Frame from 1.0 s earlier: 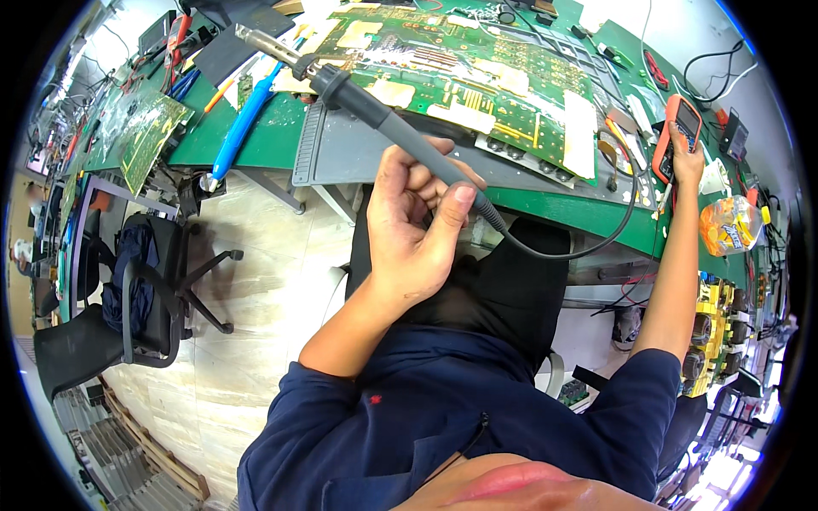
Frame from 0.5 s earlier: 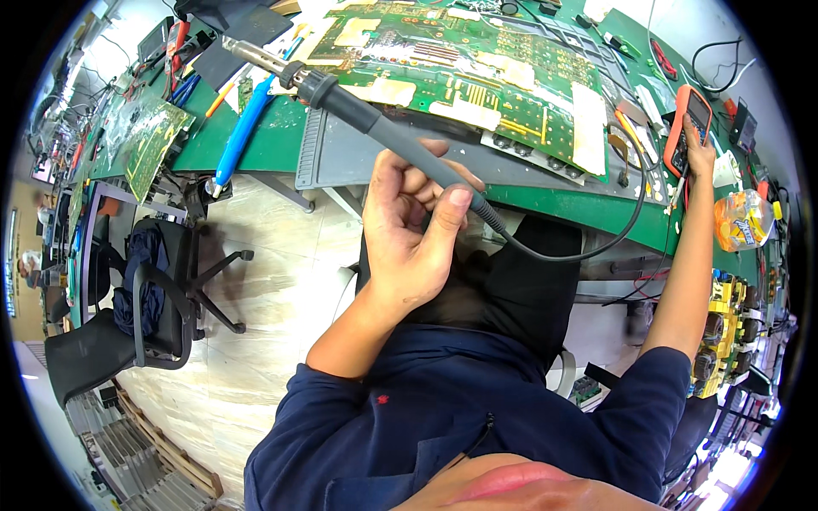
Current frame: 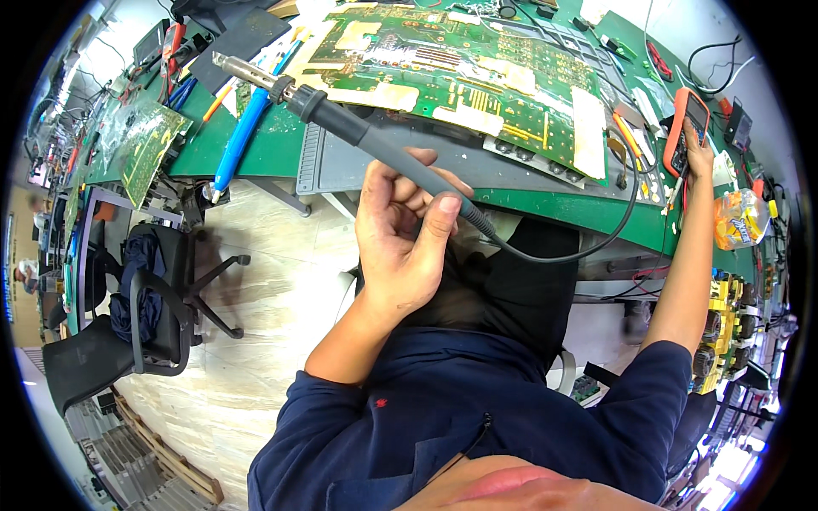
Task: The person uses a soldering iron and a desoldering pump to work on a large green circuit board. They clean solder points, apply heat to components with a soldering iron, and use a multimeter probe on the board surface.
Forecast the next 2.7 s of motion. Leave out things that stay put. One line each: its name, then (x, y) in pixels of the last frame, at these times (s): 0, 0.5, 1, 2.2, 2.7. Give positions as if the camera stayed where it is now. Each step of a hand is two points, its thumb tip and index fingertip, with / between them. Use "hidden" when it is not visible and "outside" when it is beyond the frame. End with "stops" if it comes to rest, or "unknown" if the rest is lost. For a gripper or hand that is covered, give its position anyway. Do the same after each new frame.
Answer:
gray soldering iron: (358, 133) (358, 133) (361, 134) (363, 152) (363, 155)
right hand: (686, 118)/(688, 126) (690, 118)/(696, 128) (686, 115)/(698, 134) (680, 129)/(684, 124) (680, 156)/(684, 134)

